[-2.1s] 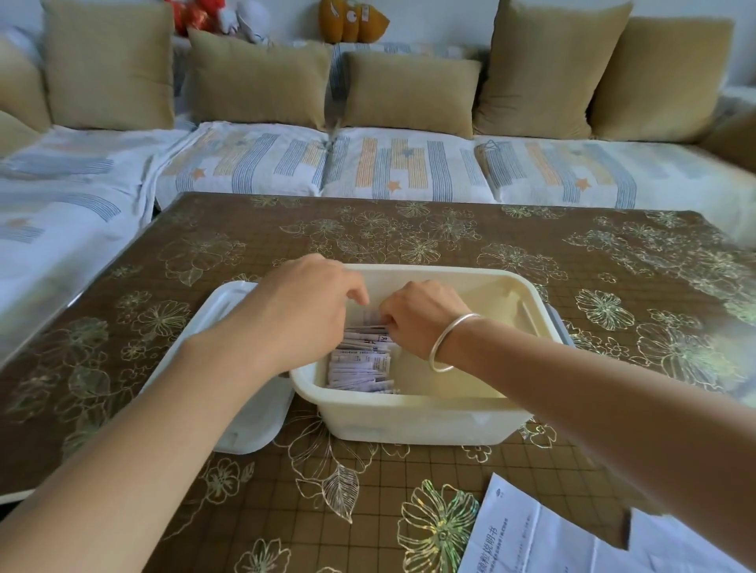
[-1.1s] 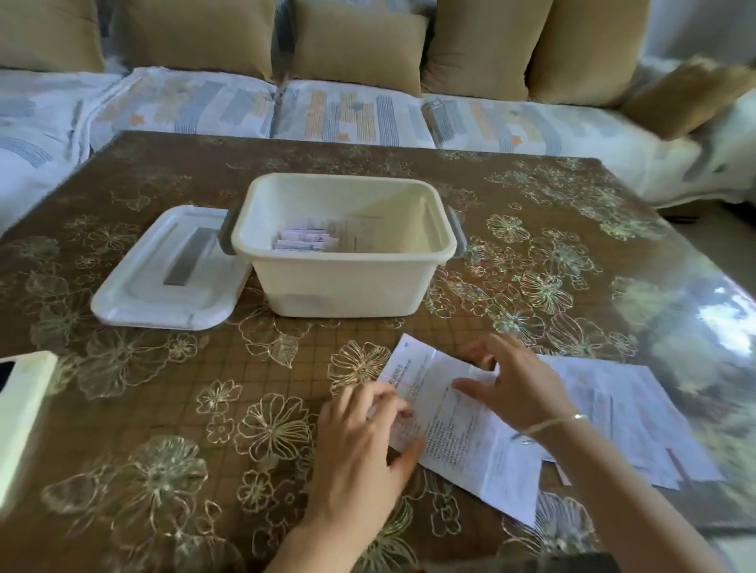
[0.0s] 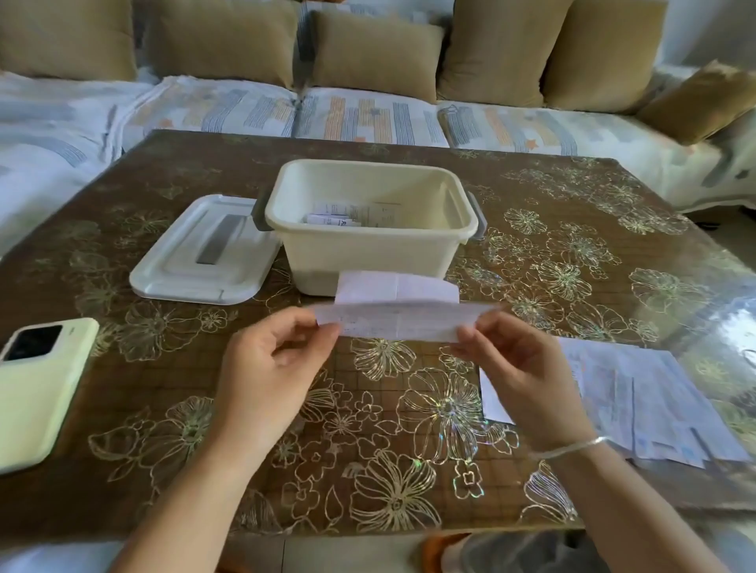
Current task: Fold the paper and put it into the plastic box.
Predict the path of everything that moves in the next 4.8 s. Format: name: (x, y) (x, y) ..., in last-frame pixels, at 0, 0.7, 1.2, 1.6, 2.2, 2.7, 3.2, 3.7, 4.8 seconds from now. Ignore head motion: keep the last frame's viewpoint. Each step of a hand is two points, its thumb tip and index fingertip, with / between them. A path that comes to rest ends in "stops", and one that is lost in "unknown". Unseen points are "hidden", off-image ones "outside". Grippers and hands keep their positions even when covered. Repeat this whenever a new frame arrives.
large printed paper leaflet: (399, 310) (395, 394) (392, 398) (393, 388) (403, 411) (405, 409) (396, 407) (363, 411) (373, 181)
left hand: (338, 330)/(340, 326) (350, 416)/(342, 405) (346, 413)/(379, 394) (391, 428)/(386, 403) (377, 415)/(370, 381) (382, 410)/(383, 395) (401, 424)/(394, 392) (353, 408)/(360, 364) (331, 172)/(347, 167)
right hand: (458, 326)/(457, 348) (429, 407)/(455, 412) (411, 432)/(415, 399) (427, 405)/(418, 405) (422, 407)/(422, 385) (403, 418)/(425, 375) (437, 357)/(415, 388) (387, 442)/(370, 434) (396, 167)/(391, 169)

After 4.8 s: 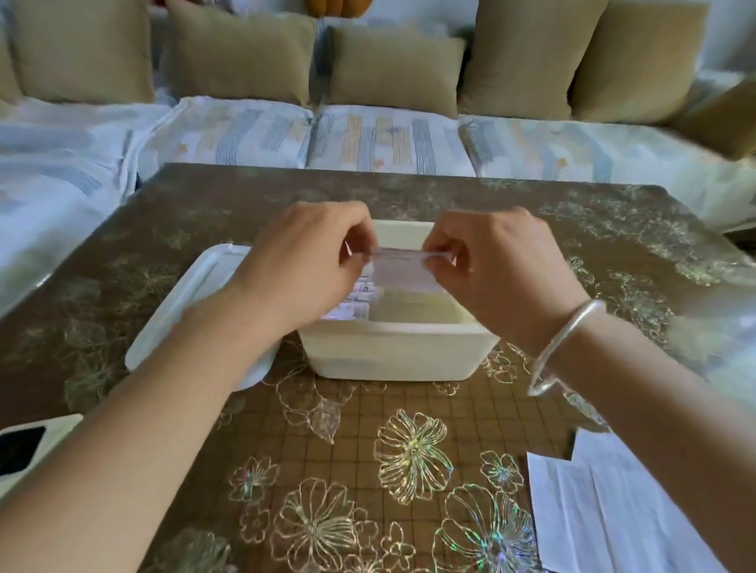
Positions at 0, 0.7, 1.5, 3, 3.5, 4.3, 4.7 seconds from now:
large printed paper leaflet: (404, 269) (387, 282) (374, 290) hidden hidden hidden hidden
small printed paper leaflet: (591, 520) (591, 520) (591, 520) (591, 520) (569, 500) (501, 476) (449, 446)
left hand: (353, 256)/(372, 253) (353, 283)/(370, 282) (347, 272)/(347, 283) (407, 296)/(454, 311) (523, 528)/(558, 517) (420, 527)/(445, 487) (439, 525)/(431, 493)
right hand: (433, 254)/(426, 255) (403, 272)/(405, 269) (378, 270)/(369, 273) (531, 302)/(507, 296) (590, 548)/(554, 507) (510, 479)/(553, 486) (498, 508)/(502, 507)

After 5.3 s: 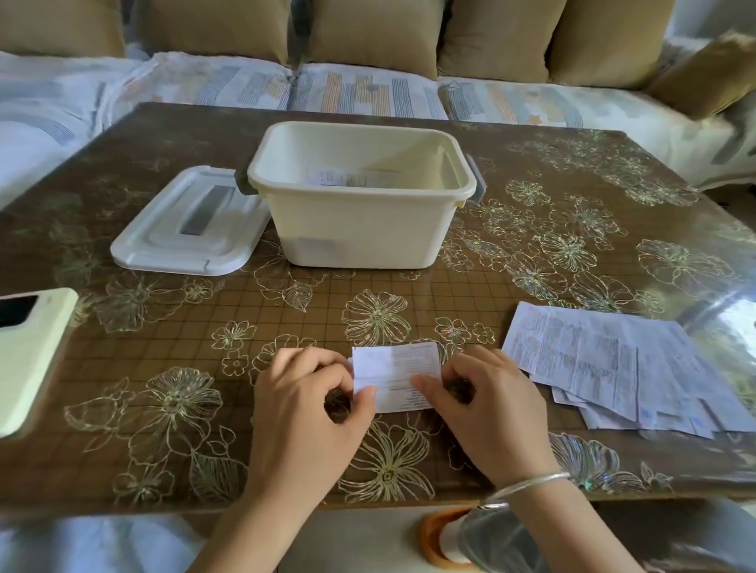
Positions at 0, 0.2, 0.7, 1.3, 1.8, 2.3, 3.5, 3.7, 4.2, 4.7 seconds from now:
small printed paper leaflet: (397, 377) (397, 380) (399, 378) (395, 389) (396, 389) (398, 386) (377, 392) (380, 395) (380, 213) (367, 208)
left hand: (373, 389)/(353, 404) (371, 391)/(355, 394) (371, 396)/(386, 379) (381, 391)/(382, 391) (376, 394)/(373, 366) (393, 388)/(389, 385) (383, 390)/(380, 363) (388, 390)/(376, 363) (350, 170)/(343, 169) (318, 179)/(323, 187)
right hand: (413, 378)/(448, 397) (411, 381)/(448, 397) (407, 394)/(426, 372) (423, 382)/(421, 377) (412, 386)/(420, 368) (395, 392)/(418, 363) (385, 395)/(375, 378) (369, 397)/(370, 361) (381, 159)/(384, 158) (375, 147)/(369, 153)

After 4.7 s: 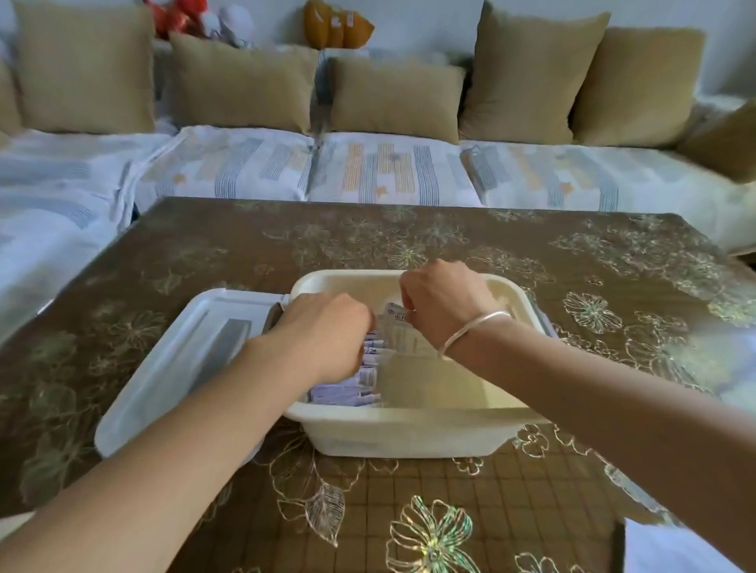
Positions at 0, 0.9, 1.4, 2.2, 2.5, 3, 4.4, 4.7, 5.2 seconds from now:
printed paper leaflet with blue mark: (673, 552) (673, 552) (673, 552) (522, 571) (532, 561) (516, 550) outside outside outside
left hand: (350, 334)/(356, 341) (321, 288)/(347, 297) (519, 471)/(537, 464) outside outside outside/(453, 550) outside outside outside
right hand: (420, 294)/(411, 296) (380, 323)/(354, 331) (683, 427)/(654, 420) outside outside/(567, 533) outside outside outside outside

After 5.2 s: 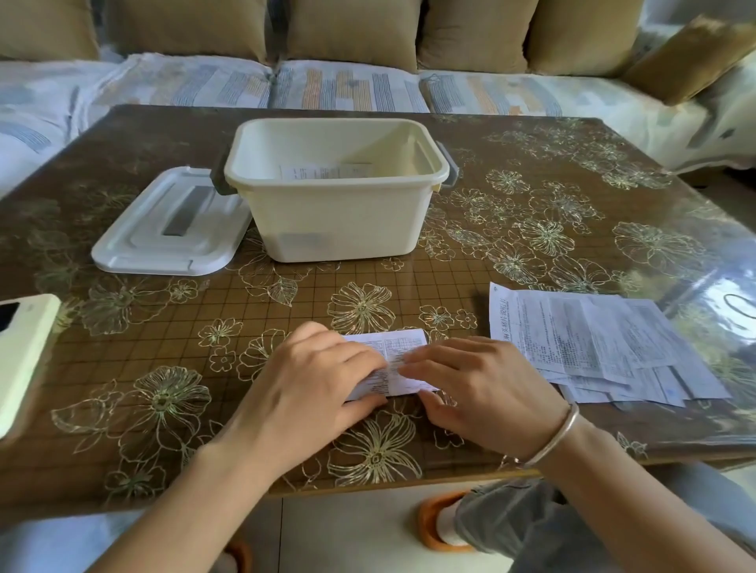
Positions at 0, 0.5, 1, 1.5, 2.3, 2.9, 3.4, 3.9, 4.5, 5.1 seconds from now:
printed paper leaflet with blue mark: (390, 360) (387, 373) (382, 370) (377, 371) (350, 366) (348, 371) (354, 324) (380, 174) (338, 169) hidden
cream plastic box: (337, 189) (337, 189) (337, 189) (337, 189) (337, 189) (337, 189) (337, 189) (339, 197) (356, 248) (356, 248)
left hand: (386, 396)/(381, 372) (368, 382)/(371, 377) (362, 375)/(362, 345) (369, 381)/(365, 370) (376, 381)/(369, 361) (370, 378)/(367, 340) (343, 310)/(336, 301) (314, 205)/(326, 189) (296, 204)/(324, 201) (282, 213)/(285, 212)
right hand: (424, 391)/(403, 374) (420, 371)/(409, 365) (395, 370)/(398, 338) (379, 380)/(403, 339) (391, 381)/(372, 371) (372, 380)/(366, 368) (368, 335)/(364, 326) (406, 201)/(401, 200) (367, 181)/(366, 182) (308, 200)/(319, 198)

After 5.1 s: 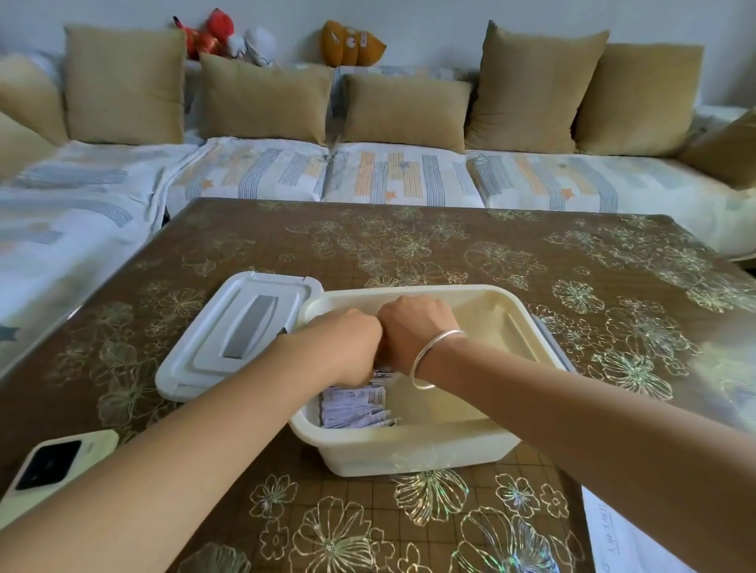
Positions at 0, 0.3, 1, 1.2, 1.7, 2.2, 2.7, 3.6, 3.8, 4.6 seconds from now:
printed paper leaflet with bold title: (620, 538) (620, 538) (620, 538) (620, 538) (620, 538) (620, 538) (576, 558) (530, 530) (504, 568) outside
cream plastic box: (423, 390) (423, 390) (419, 385) (418, 385) (418, 373) (424, 390) stops
left hand: (348, 355)/(354, 363) (334, 307)/(348, 312) (297, 338)/(296, 308) (289, 339)/(296, 315) (285, 311)/(298, 298) (537, 485)/(572, 457) (537, 549)/(507, 495) (497, 520)/(488, 493) outside outside/(386, 507)
right hand: (374, 337)/(385, 332) (365, 341)/(366, 345) (392, 359)/(390, 378) (381, 343)/(377, 365) (394, 335)/(395, 352) (681, 463)/(649, 459) outside/(533, 544) (570, 506)/(598, 522) (559, 572)/(567, 569) outside/(512, 556)

